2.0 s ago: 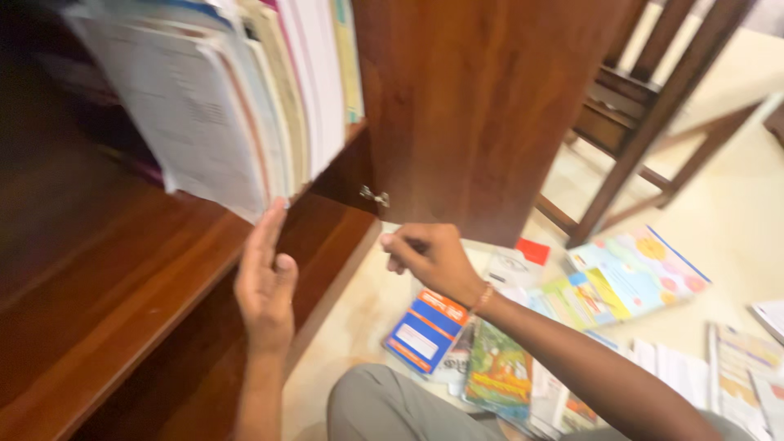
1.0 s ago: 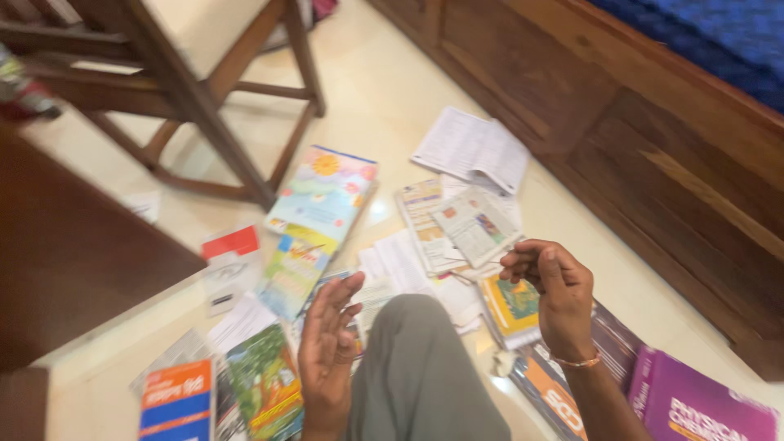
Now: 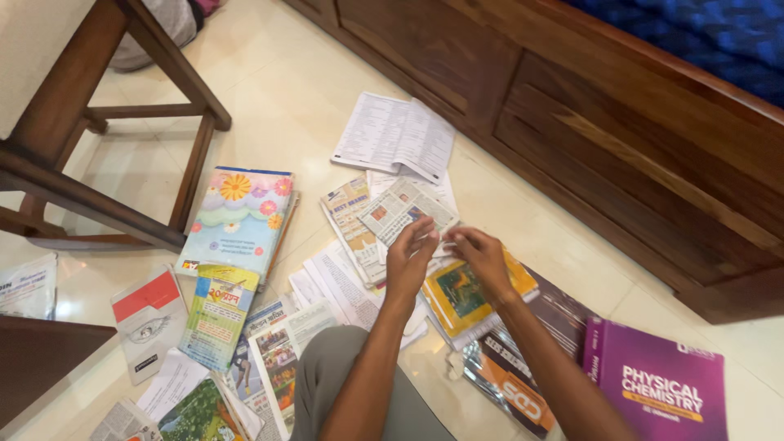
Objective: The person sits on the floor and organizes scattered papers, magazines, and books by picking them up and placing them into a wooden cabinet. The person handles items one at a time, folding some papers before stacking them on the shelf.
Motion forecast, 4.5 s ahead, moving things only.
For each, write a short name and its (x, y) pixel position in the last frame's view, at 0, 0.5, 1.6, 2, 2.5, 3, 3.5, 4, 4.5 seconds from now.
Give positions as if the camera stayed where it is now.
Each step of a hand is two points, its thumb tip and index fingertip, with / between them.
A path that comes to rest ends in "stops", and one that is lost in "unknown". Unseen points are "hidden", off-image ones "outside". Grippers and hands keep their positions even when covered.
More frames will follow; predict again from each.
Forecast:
white and blue General Studies book: (394, 137) (390, 130) (373, 111) (330, 211) (219, 383) outside outside hidden hidden
left hand: (436, 236)/(432, 220) (409, 197)/(390, 171) (374, 153)/(371, 138) (337, 233)/(328, 218) outside/(118, 426) outside unknown
right hand: (458, 237)/(449, 234) (395, 165)/(406, 158) (400, 150)/(412, 131) (372, 284)/(340, 270) (254, 424)/(277, 285) outside outside unknown

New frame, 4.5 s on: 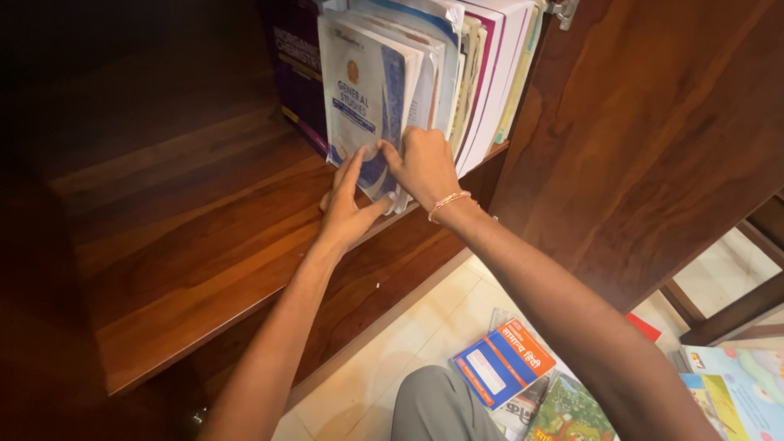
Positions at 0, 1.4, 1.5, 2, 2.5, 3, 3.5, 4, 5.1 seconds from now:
white and blue General Studies book: (364, 108) hidden hidden hidden hidden hidden hidden (436, 179) (436, 179)
folded newspaper with athlete photo: outside outside outside outside outside outside outside (612, 367) (641, 398)
left hand: (393, 201)/(362, 147) (662, 418)/(665, 383) (665, 435)/(670, 402) outside outside/(640, 429) outside outside (624, 418)/(636, 387) (618, 428)/(628, 370)
right hand: (379, 144)/(404, 154) (751, 413)/(743, 408) (738, 414)/(732, 412) outside outside outside outside (656, 434)/(654, 406) outside/(727, 421)

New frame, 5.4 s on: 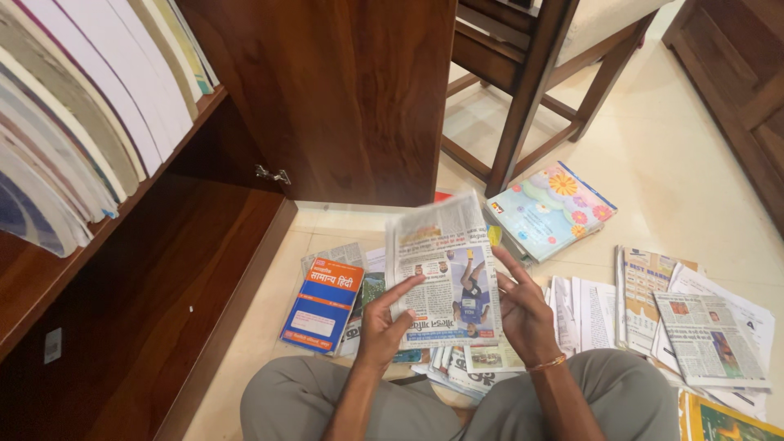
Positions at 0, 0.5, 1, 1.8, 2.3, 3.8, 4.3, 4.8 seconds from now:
folded newspaper with athlete photo: (443, 272) (420, 290) (422, 305) (153, 229) outside (3, 228) stops
folded Bhaskar newspaper: (458, 365) (458, 365) (458, 365) (458, 365) (458, 365) (458, 365) (458, 365) (477, 352)
leaflet with colour photos: (492, 355) (492, 355) (492, 355) (492, 355) (492, 355) (492, 355) (492, 355) (515, 319)
left hand: (415, 316)/(421, 276) (403, 297)/(406, 275) (401, 302)/(409, 288) (130, 269)/(76, 242) outside (337, 272)/(317, 243) (473, 347)/(468, 318) (478, 346)/(473, 329)
right hand: (505, 292)/(494, 255) (470, 301)/(462, 288) (459, 307)/(456, 296) (270, 285)/(290, 288) outside/(17, 219) (443, 243)/(437, 251) (500, 335)/(508, 302) (494, 345)/(505, 295)

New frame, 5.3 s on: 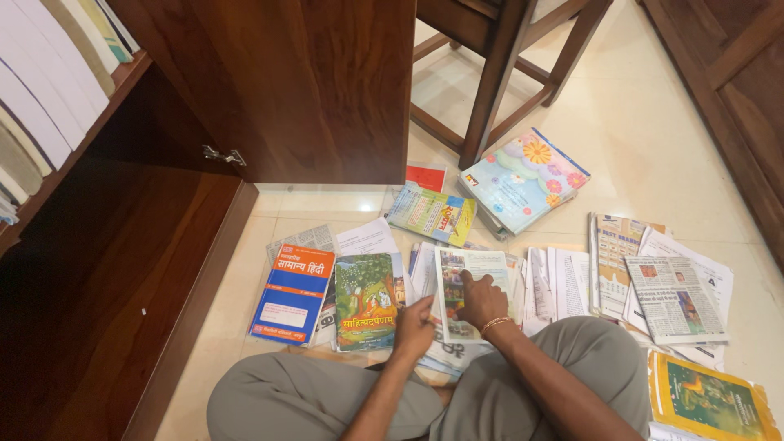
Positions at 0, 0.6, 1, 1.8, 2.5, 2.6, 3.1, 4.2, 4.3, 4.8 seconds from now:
folded Bhaskar newspaper: (446, 343) (399, 273) (423, 290) (377, 271) outside outside outside hidden hidden hidden
leaflet with colour photos: (475, 296) (487, 293) (461, 313) stops
left hand: (432, 324)/(437, 296) (370, 298)/(364, 266) (364, 313)/(363, 266) (340, 299)/(338, 288) outside outside outside outside (134, 287)/(103, 254) (411, 294)/(406, 278)
right hand: (455, 317)/(465, 276) (436, 282)/(440, 259) (455, 268)/(465, 233) (437, 288)/(426, 311) (57, 309)/(89, 306) outside outside (157, 223)/(156, 216) (235, 221)/(230, 212) (459, 272)/(457, 264)

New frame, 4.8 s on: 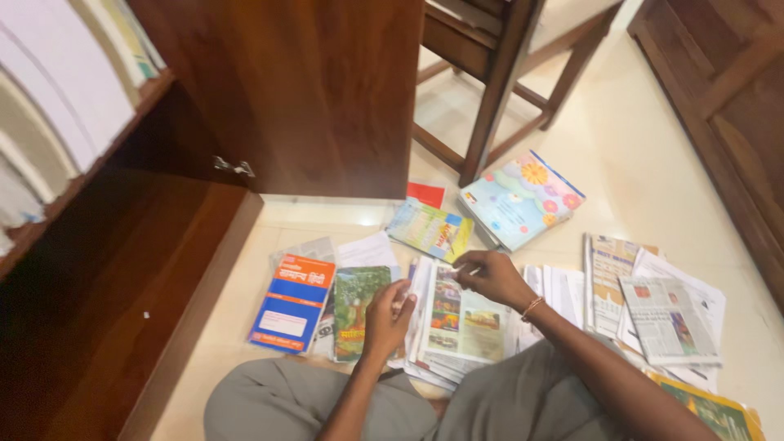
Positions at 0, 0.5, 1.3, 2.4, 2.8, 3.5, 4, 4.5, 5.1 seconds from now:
leaflet with colour photos: (466, 316) (475, 312) (424, 279) outside outside outside stops
folded newspaper with red jewellery advert: hidden (457, 332) (457, 332) (457, 332) (457, 332) (457, 332) (457, 332) (457, 332) (476, 311)
left hand: (415, 298)/(410, 282) (452, 343)/(434, 303) (387, 305)/(382, 282) outside outside outside (233, 284)/(221, 261) (437, 346)/(425, 321) (438, 347)/(434, 325)
right hand: (460, 278)/(458, 270) (475, 330)/(479, 306) (462, 310)/(470, 281) outside outside outside (301, 263)/(314, 256) (504, 342)/(509, 318) (473, 352)/(478, 331)

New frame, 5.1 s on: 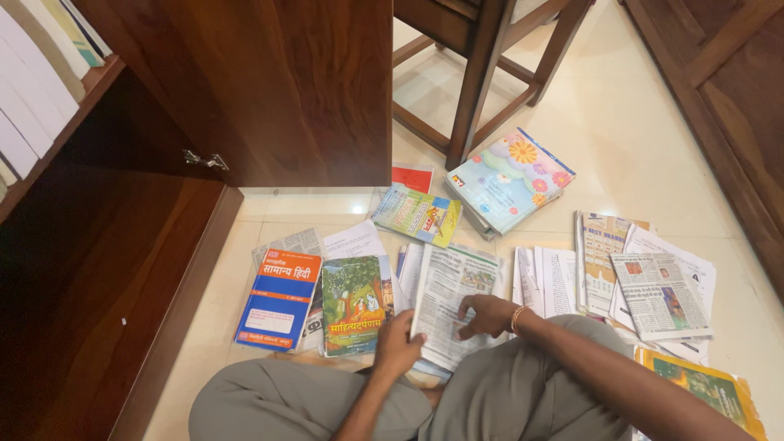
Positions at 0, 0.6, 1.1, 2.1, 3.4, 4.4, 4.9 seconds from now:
folded newspaper with red jewellery advert: (453, 304) (395, 299) (362, 276) outside outside outside hidden
left hand: (423, 336)/(419, 314) (366, 327)/(370, 303) (346, 327)/(310, 275) (27, 365)/(52, 347) outside (140, 318)/(124, 297) (420, 328)/(410, 306)
right hand: (459, 339)/(464, 317) (441, 303)/(438, 281) (423, 270)/(418, 236) (211, 336)/(226, 318) outside (399, 240)/(402, 242) (486, 306)/(497, 303)

